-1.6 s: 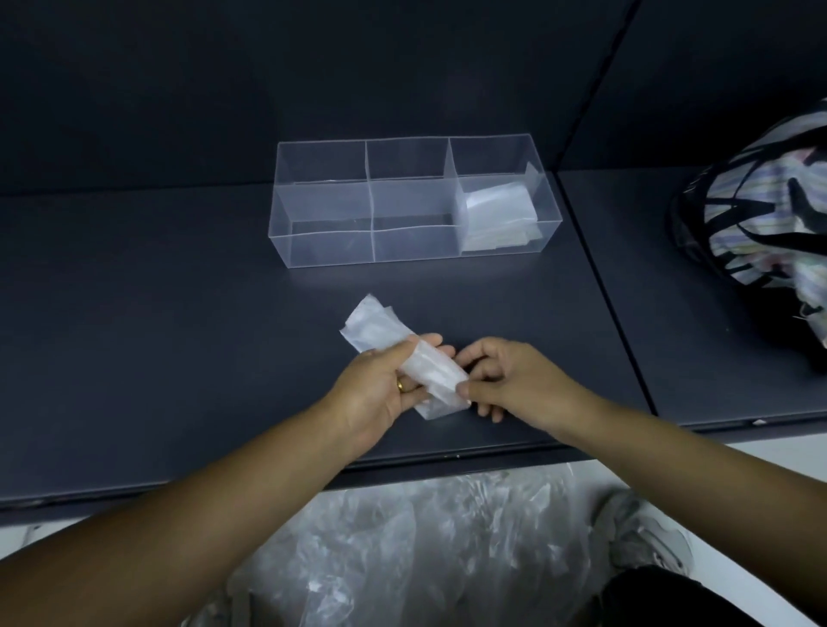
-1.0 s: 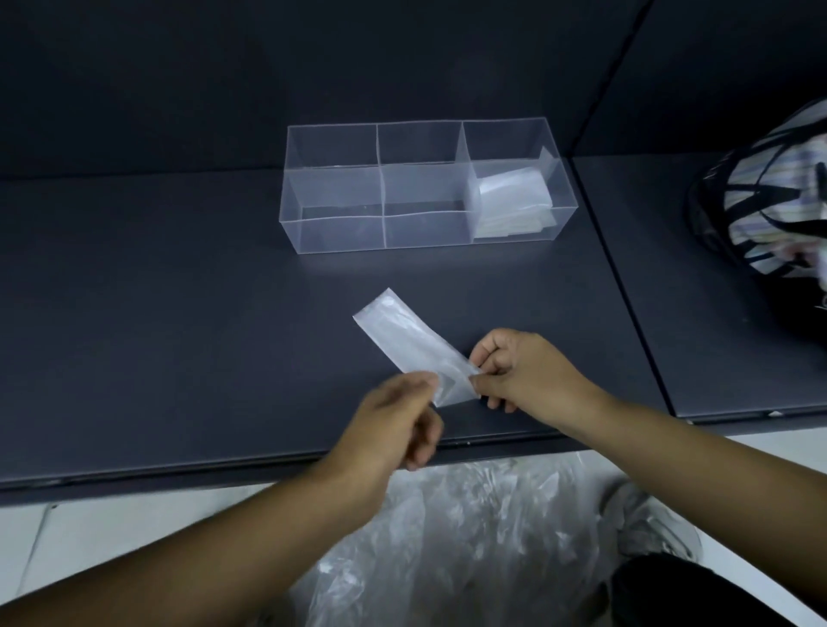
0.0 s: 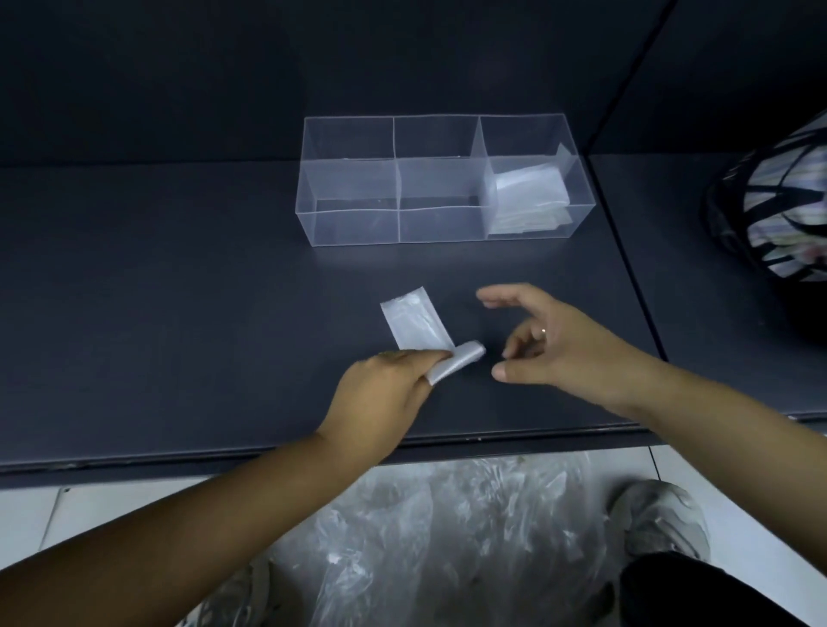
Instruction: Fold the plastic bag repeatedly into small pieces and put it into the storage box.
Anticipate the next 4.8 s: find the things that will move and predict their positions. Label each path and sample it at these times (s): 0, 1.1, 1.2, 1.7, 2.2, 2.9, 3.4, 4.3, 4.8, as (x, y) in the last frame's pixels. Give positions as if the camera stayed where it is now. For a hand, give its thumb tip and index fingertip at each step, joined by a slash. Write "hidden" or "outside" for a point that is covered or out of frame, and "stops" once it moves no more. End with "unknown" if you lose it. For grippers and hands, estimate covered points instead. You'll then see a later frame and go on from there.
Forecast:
translucent plastic bag: (429, 339) (426, 326) (424, 325) (422, 325) (473, 322) (536, 199) (522, 190) stops
left hand: (432, 375)/(452, 358) (422, 332)/(412, 283) (424, 339)/(404, 282) (448, 345)/(392, 286) (462, 337)/(459, 269) (466, 234)/(468, 234) (444, 263)/(434, 189) (400, 450)/(389, 379) (434, 437)/(445, 400)
right hand: (490, 373)/(473, 304) (436, 323)/(444, 331) (430, 324)/(443, 329) (426, 331)/(438, 313) (486, 318)/(458, 269) (546, 199)/(544, 207) (539, 177)/(549, 157) (423, 608)/(393, 505) (429, 468)/(474, 489)

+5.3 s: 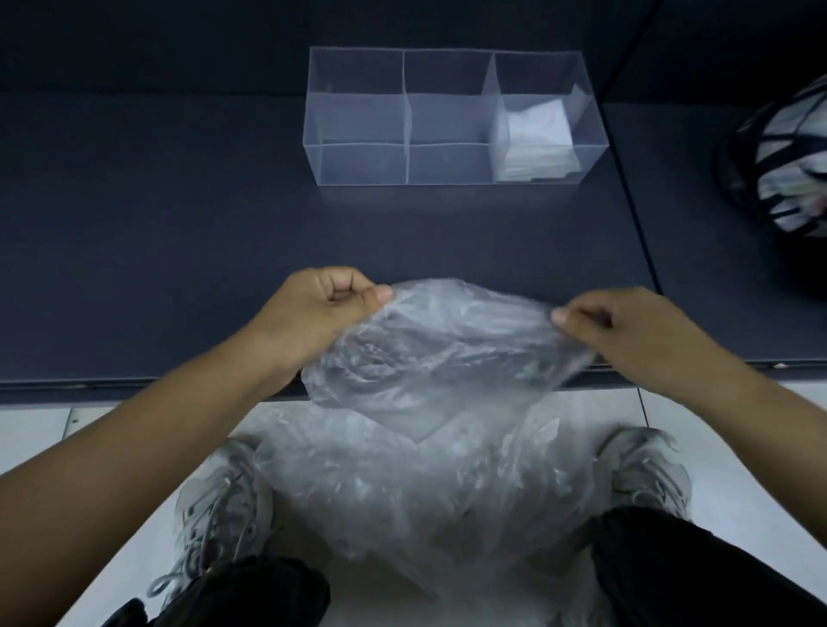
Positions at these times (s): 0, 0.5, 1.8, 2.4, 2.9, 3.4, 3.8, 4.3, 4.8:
translucent plastic bag: (442, 352) (459, 363) (460, 319) (480, 320) (460, 328) (378, 305) (384, 303) (484, 285) (478, 279)
left hand: (397, 288)/(387, 311) (462, 301)/(444, 256) (413, 206)/(424, 208) (351, 216)/(381, 234) (493, 257)/(483, 270) (346, 220)/(349, 229) (303, 219)/(307, 221) (372, 278)/(373, 313) (395, 327)/(393, 333)
right hand: (547, 307)/(567, 336) (494, 313)/(487, 311) (482, 296)/(521, 302) (597, 293)/(632, 298) (514, 259)/(535, 237) (541, 288)/(521, 287) (586, 247)/(569, 254) (635, 213)/(628, 216) (609, 365)/(582, 371)

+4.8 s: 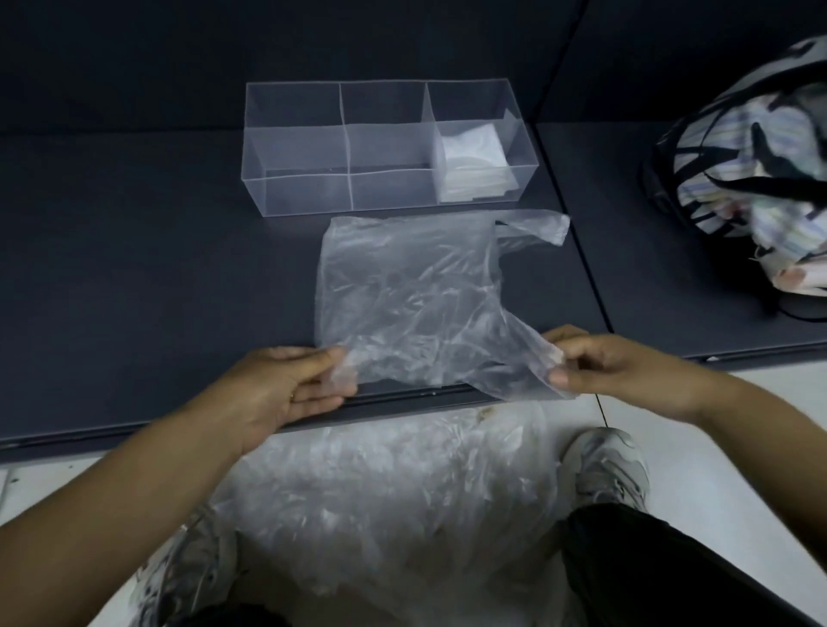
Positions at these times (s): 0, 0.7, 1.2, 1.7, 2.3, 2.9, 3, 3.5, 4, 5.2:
translucent plastic bag: (424, 300) (415, 334) (412, 325) (404, 321) (391, 300) (380, 316) (379, 315) (385, 320) (349, 330) (328, 308)
left hand: (344, 354)/(345, 359) (311, 308)/(309, 331) (325, 263)/(320, 261) (308, 233)/(305, 240) (354, 352)/(322, 296) (357, 357)/(319, 294) (359, 358)/(323, 297) (364, 414)/(343, 333) (290, 407)/(308, 403) (225, 318)/(227, 320)
right hand: (547, 376)/(527, 382) (570, 259)/(581, 254) (555, 223)/(552, 224) (546, 215)/(542, 219) (370, 381)/(363, 328) (418, 309)/(441, 254) (338, 308)/(346, 254) (451, 297)/(473, 245) (472, 381)/(479, 384) (326, 284)/(318, 246)

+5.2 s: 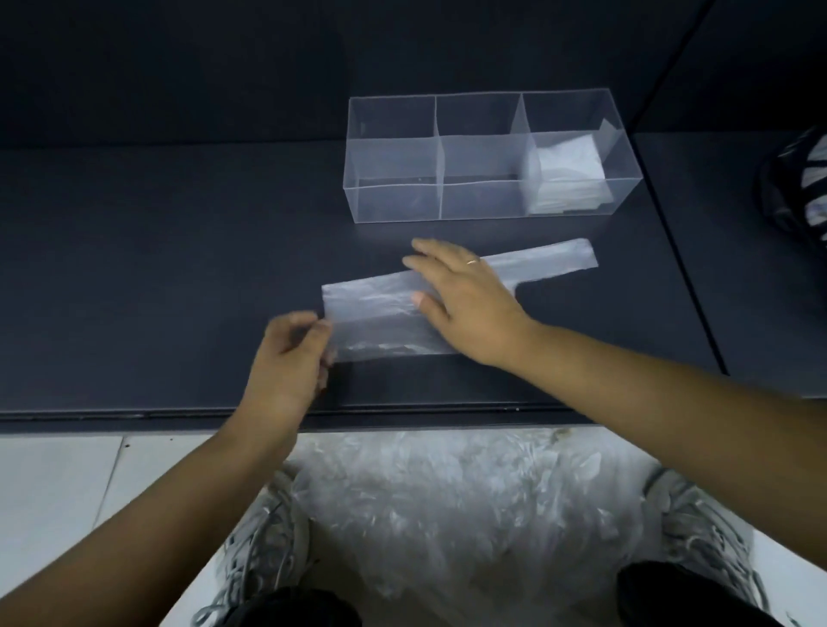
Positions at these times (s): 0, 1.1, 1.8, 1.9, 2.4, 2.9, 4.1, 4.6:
translucent plastic bag: (416, 314) (443, 310) (468, 308) (469, 309) (456, 307) (465, 303) (501, 356) (483, 323)
left hand: (323, 318)/(324, 319) (412, 342)/(378, 278) (424, 356)/(427, 333) (423, 348)/(429, 337) (363, 323)/(367, 321) (495, 359)/(472, 301) (564, 436)/(575, 357) (494, 308)/(524, 316)
right hand: (416, 291)/(409, 253) (486, 311)/(499, 253) (531, 333)/(536, 338) (524, 327)/(531, 307) (524, 300)/(525, 313) (516, 289)/(521, 299) (598, 457)/(600, 458) (517, 350)/(497, 336)

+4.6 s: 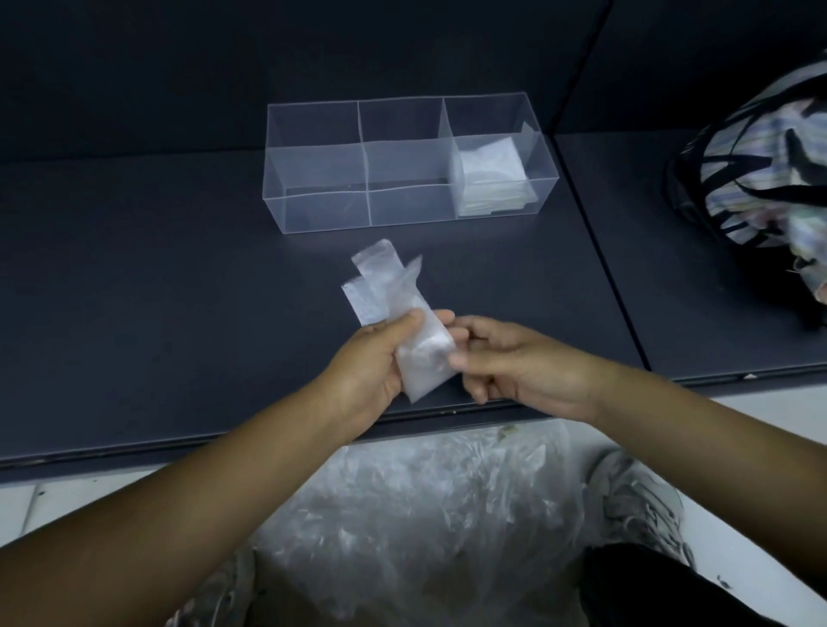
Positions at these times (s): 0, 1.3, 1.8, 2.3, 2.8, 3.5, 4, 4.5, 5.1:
translucent plastic bag: (411, 330) (409, 323) (395, 323) (411, 325) (409, 327) (420, 244) (419, 177) (411, 170) (431, 194)
left hand: (421, 314)/(452, 319) (406, 328)/(392, 365) (368, 293)/(366, 276) (427, 350)/(380, 282) (404, 325)/(405, 283) (366, 262)/(365, 237) (351, 251)/(322, 183) (381, 311)/(361, 250) (365, 277)/(337, 216)
right hand: (442, 355)/(427, 341) (436, 367)/(429, 298) (420, 325)/(429, 319) (406, 333)/(427, 329) (410, 333)/(428, 316) (437, 227)/(441, 229) (431, 158)/(455, 159) (448, 149)/(451, 157) (445, 151)/(458, 157)

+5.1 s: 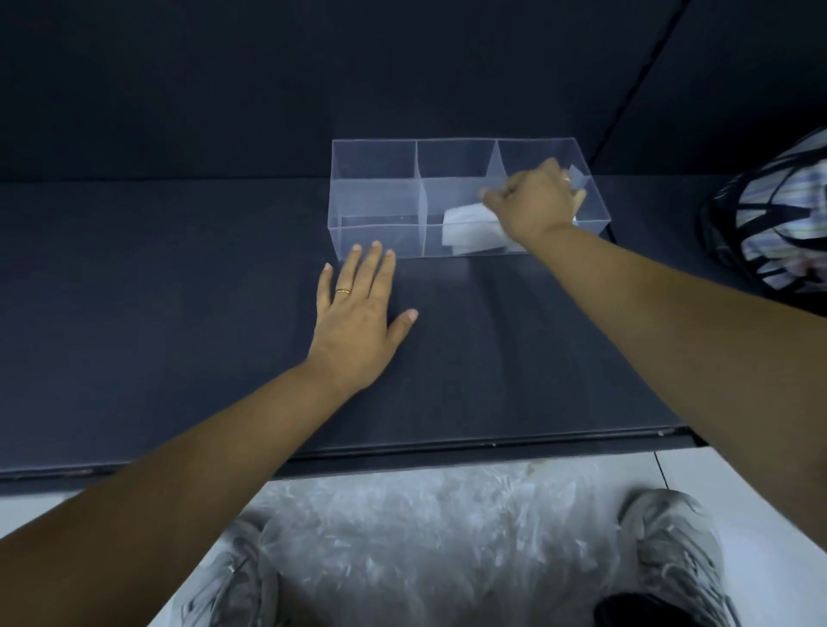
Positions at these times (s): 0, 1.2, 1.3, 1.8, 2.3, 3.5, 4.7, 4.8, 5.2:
translucent plastic bag: hidden (451, 496) (480, 450) (489, 402) (476, 373) (445, 383) (425, 378) (418, 371) (415, 348)
left hand: (410, 305)/(386, 245) (463, 401)/(482, 396) (511, 474)/(529, 421) (395, 335)/(402, 360) (421, 342)/(364, 277) (345, 301)/(359, 318) (340, 265)/(343, 275) (335, 260)/(336, 270) (309, 252)/(322, 282)
right hand: (489, 188)/(499, 193) (511, 406)/(525, 441) (532, 335)/(532, 378) (588, 301)/(585, 324) (458, 411)/(499, 311) (496, 368)/(519, 365) (600, 321)/(576, 345) (602, 306)/(576, 331) (566, 312)/(560, 297)

